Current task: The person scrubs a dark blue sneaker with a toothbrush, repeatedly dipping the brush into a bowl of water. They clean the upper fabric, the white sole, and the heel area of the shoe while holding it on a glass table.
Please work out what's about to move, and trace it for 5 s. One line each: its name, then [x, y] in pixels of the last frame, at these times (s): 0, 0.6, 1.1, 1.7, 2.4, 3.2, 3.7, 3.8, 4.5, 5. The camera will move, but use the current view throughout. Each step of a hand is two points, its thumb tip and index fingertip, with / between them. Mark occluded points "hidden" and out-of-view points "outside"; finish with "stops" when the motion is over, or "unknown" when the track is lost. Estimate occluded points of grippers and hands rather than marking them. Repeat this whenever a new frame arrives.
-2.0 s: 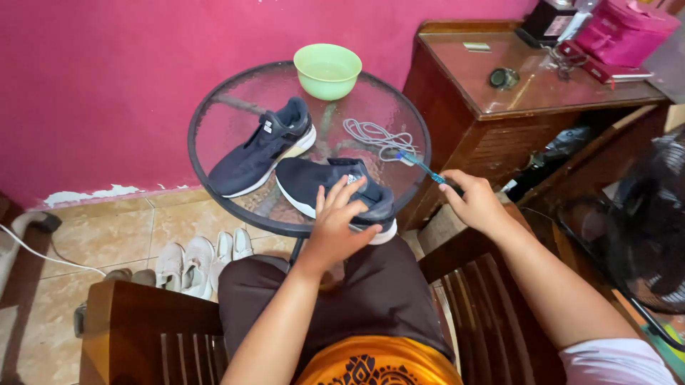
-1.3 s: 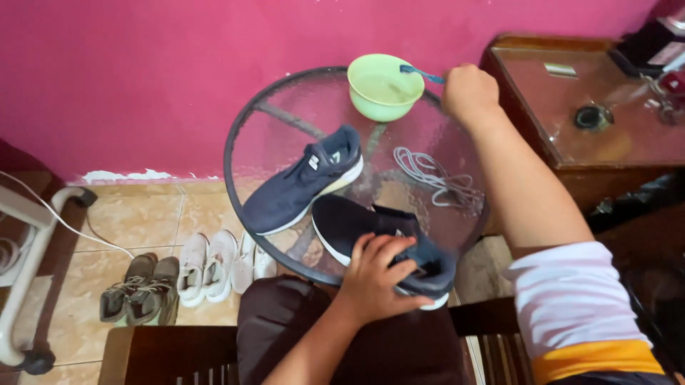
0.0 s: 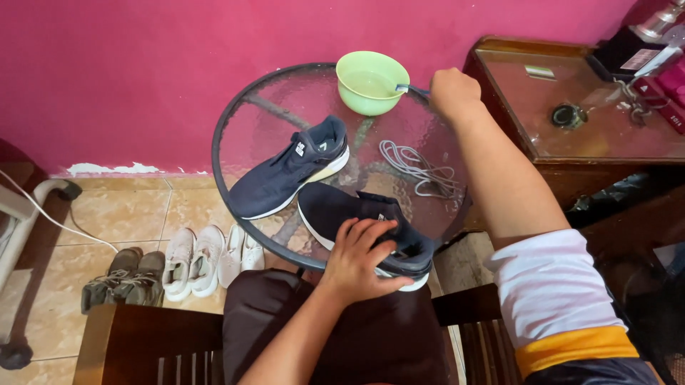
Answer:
blue toothbrush: [422, 92] [429, 137] [439, 265] [426, 261] [443, 256] [425, 260] [450, 264] [434, 263] [421, 257] [414, 260]
right hand: [444, 93]/[439, 97] [449, 169]/[441, 160] [476, 273]/[468, 263] [470, 271]/[461, 261] [482, 257]/[472, 251] [466, 268]/[456, 258] [493, 274]/[485, 264] [476, 273]/[468, 263] [461, 260]/[453, 252] [460, 264]/[450, 253]

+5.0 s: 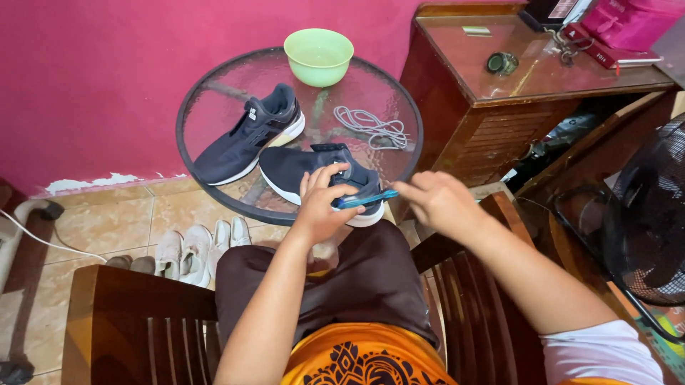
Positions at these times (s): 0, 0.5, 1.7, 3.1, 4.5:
blue toothbrush: [369, 199] [371, 202] [392, 194] [388, 187] [366, 206]
dark blue sneaker with white sole: [319, 181] [320, 180] [324, 179] [327, 177] [338, 180]
left hand: [364, 210]/[358, 195] [364, 212]/[356, 200] [377, 211]/[365, 199] [361, 219]/[361, 194] [354, 226]/[358, 205]
right hand: [409, 196]/[399, 187] [406, 195]/[396, 190] [420, 186]/[410, 181] [415, 186]/[406, 178] [396, 202]/[386, 194]

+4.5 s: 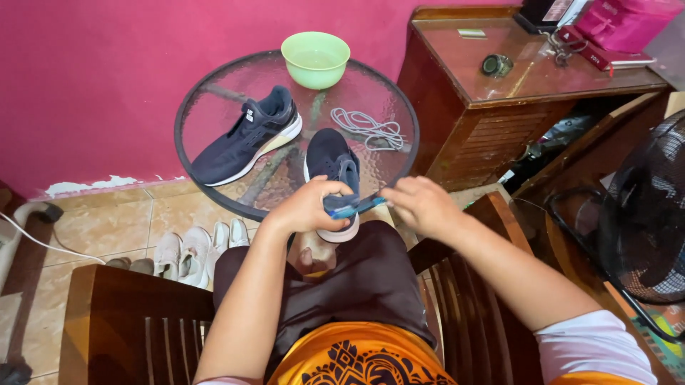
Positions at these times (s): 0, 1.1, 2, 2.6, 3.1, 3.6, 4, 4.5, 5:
blue toothbrush: [362, 206] [373, 194] [374, 193] [371, 191] [399, 171] [389, 101] [348, 48] [340, 56] [346, 56]
dark blue sneaker with white sole: [333, 180] [340, 181] [338, 182] [338, 182] [338, 180] [321, 164] [319, 159] [315, 151] [320, 161]
left hand: [350, 225]/[353, 204] [343, 210]/[331, 203] [336, 207]/[332, 203] [332, 205]/[331, 204] [332, 204]/[329, 203] [323, 190]/[317, 190] [320, 194]/[314, 184] [316, 188]/[312, 182] [321, 193]/[314, 186]
right hand: [391, 202]/[381, 194] [399, 191]/[391, 185] [398, 192]/[388, 185] [396, 193]/[388, 186] [420, 177]/[411, 171] [411, 114]/[409, 108] [368, 57]/[374, 61] [356, 51]/[355, 59] [368, 66]/[364, 77]

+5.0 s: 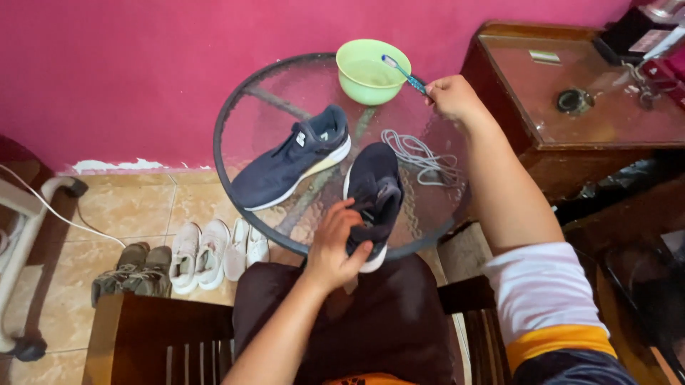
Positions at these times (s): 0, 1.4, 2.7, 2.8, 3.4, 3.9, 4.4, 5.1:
blue toothbrush: [407, 75] [405, 225] [414, 209] [404, 226] [410, 216] [399, 240] [405, 249] [423, 244]
dark blue sneaker with white sole: [372, 203] [374, 212] [376, 215] [376, 214] [376, 213] [374, 209] [374, 208] [387, 202]
left hand: [371, 242]/[362, 228] [381, 255]/[364, 219] [369, 248]/[361, 213] [368, 248]/[360, 213] [369, 248]/[360, 213] [388, 257]/[368, 213] [374, 255]/[366, 221] [426, 251]/[400, 212]
right hand: [430, 89]/[423, 101] [447, 227]/[435, 219] [447, 220]/[433, 210] [435, 234]/[421, 224] [440, 230]/[426, 219] [444, 252]/[430, 236] [463, 265]/[440, 253] [477, 266]/[459, 256]

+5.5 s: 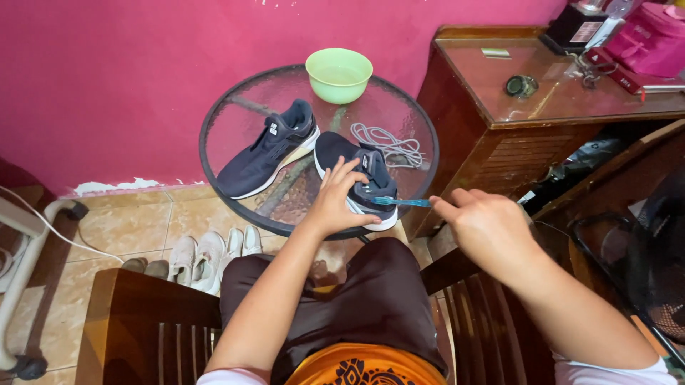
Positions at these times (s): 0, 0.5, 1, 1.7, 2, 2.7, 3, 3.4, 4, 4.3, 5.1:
blue toothbrush: [404, 202] [408, 202] [396, 198] [408, 202] [382, 198] [389, 198] [416, 199] [397, 197] [405, 198] [391, 198] [402, 199]
left hand: [378, 226]/[366, 185] [388, 221]/[364, 182] [385, 221]/[367, 175] [383, 219]/[364, 185] [383, 218]/[364, 184] [381, 218]/[364, 185] [382, 218]/[365, 184] [383, 216]/[365, 184] stops
right hand: [456, 211]/[442, 207] [458, 215]/[444, 210] [444, 211]/[428, 204] [453, 212]/[440, 208] [424, 212]/[409, 204] [435, 202]/[424, 200] [464, 203]/[455, 203] [444, 203]/[428, 196] [455, 210]/[438, 197] [436, 212]/[422, 201] [450, 213]/[436, 198]

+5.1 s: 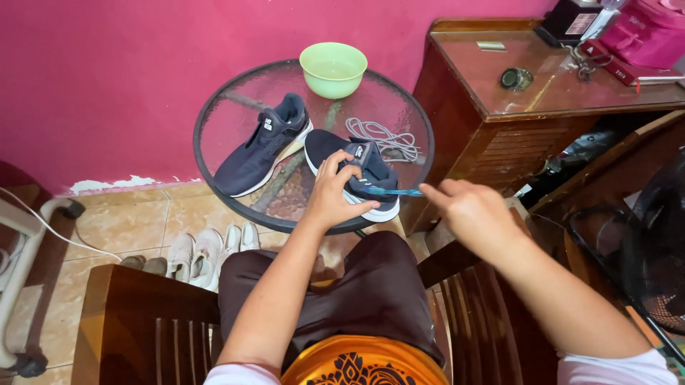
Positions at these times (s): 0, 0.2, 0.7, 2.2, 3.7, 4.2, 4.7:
blue toothbrush: [395, 192] [412, 193] [403, 192] [390, 194] [419, 192] [402, 193] [430, 180]
right hand: [443, 206]/[429, 191] [459, 199]/[448, 192] [450, 201]/[438, 192] [436, 206]/[422, 195] [447, 193]/[439, 185] [431, 195]/[433, 191] [460, 186]/[459, 178]

